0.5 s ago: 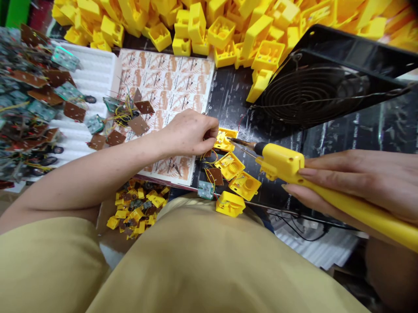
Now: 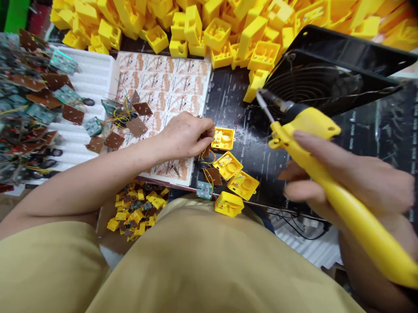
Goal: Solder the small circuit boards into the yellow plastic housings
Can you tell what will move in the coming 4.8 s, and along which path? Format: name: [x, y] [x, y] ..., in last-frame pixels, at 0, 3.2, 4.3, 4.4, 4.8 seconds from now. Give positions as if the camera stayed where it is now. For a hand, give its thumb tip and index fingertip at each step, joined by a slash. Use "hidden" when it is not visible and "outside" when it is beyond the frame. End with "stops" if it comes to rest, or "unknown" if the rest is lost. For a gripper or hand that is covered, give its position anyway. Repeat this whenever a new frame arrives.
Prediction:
bunch of yellow plastic housings: hidden hidden [203, 85] [192, 91] [180, 78]
left hand: [209, 138]/[208, 137] [240, 42]/[251, 42] [235, 83]/[244, 89] [225, 94]/[236, 96] [232, 137]/[242, 113]

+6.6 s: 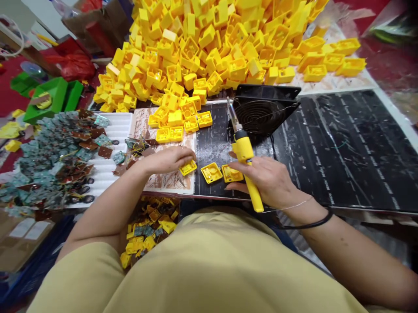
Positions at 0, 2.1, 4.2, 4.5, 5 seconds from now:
yellow soldering gun: [246, 155] hidden [239, 174] [236, 174] [242, 173]
yellow plastic housing: [232, 173] hidden [231, 161] stops
yellow plastic housing: [188, 167] [203, 171] stops
small circuit boards with wires: hidden [95, 89] [188, 167] [189, 166] [192, 165]
left hand: [192, 159]/[195, 161] [91, 85]/[92, 93] [191, 167]/[190, 171] stops

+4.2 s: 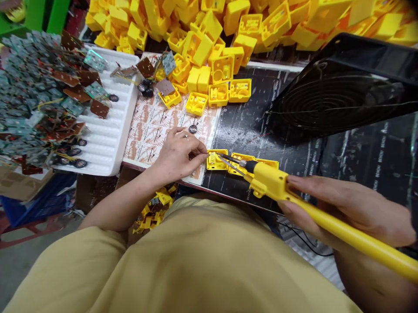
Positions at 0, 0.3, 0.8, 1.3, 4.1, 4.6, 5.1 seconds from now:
yellow soldering gun: [280, 190] [272, 185] [281, 186] [296, 163] hidden hidden [339, 158]
small circuit boards with wires: [201, 152] [203, 151] [206, 150] [196, 147] [190, 163] stops
small circuit boards with wires: [168, 65] [168, 65] [168, 65] [168, 65] [163, 77] [143, 43] [236, 148]
left hand: [205, 154]/[202, 157] [206, 152]/[204, 156] [206, 151]/[203, 155] [202, 149]/[202, 149] [163, 104]/[167, 104] [156, 61]/[152, 61] [222, 141]/[219, 145]
right hand: [276, 199]/[279, 186] [271, 199]/[272, 197] [286, 202]/[287, 201] [270, 191]/[268, 167] unknown

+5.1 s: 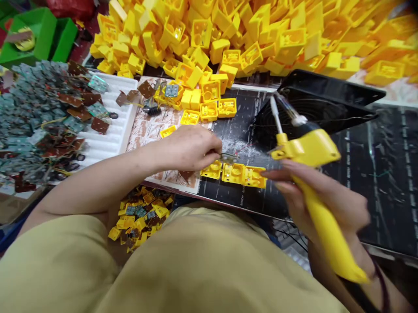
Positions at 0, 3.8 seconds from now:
yellow soldering gun: [307, 163] [296, 205]
small circuit boards with wires: [227, 158] [237, 167]
left hand: [215, 152]/[212, 156] [230, 161]/[222, 165]
right hand: [272, 183]/[277, 167] [299, 219]/[300, 220]

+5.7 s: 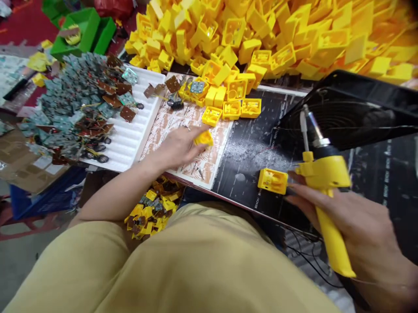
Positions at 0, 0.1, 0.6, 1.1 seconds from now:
yellow soldering gun: [323, 181] [313, 172] [293, 167] [293, 166]
yellow plastic housing: [273, 181] [274, 180] [263, 174] [262, 171]
yellow plastic housing: [204, 138] [226, 158] [240, 165] [240, 165]
left hand: [210, 148]/[212, 131] [229, 169]/[235, 149] [200, 95]/[199, 97] [205, 100]/[200, 96]
right hand: [291, 195]/[290, 182] [280, 193]/[282, 177] [265, 185]/[269, 169] [264, 182]/[268, 169]

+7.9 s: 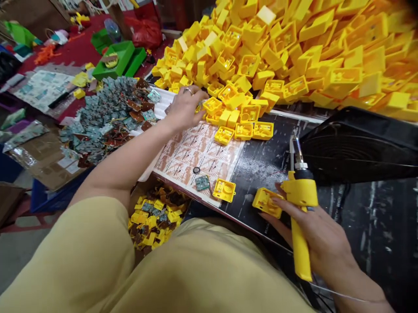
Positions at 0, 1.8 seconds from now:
left hand: [207, 114]/[210, 105] [254, 181]/[254, 184]

